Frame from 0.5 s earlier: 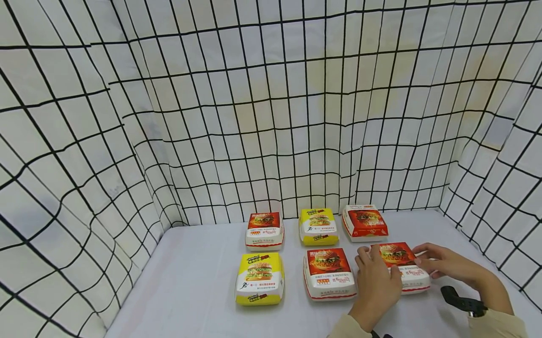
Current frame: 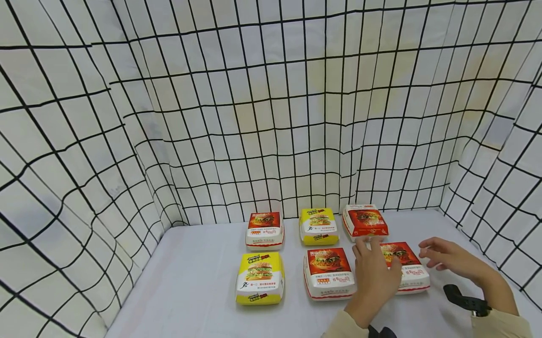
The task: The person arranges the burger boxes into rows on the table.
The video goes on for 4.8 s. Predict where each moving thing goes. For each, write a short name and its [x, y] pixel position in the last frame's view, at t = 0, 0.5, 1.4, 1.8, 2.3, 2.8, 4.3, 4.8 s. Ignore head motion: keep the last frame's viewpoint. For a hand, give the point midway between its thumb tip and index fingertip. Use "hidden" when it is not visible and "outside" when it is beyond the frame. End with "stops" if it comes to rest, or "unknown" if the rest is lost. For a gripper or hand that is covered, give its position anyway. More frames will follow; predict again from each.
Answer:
left hand: [380, 246] [368, 232] [348, 204] [352, 216] [353, 225] [354, 230] unknown
right hand: [408, 247] [405, 234] [364, 205] [361, 206] [357, 213] [357, 216] [371, 220] [373, 221]

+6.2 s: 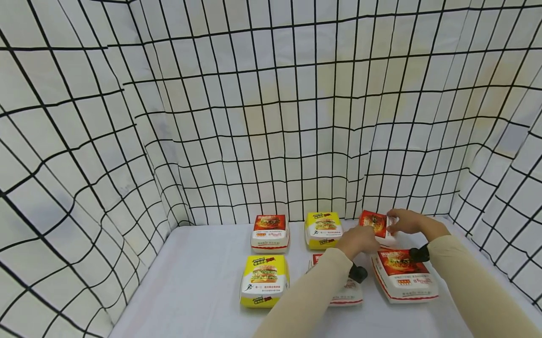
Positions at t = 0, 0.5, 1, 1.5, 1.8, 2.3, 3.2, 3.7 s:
right hand: [376, 223] [379, 224] [381, 226] [383, 230] [384, 230] [384, 230] [385, 229] [384, 226]

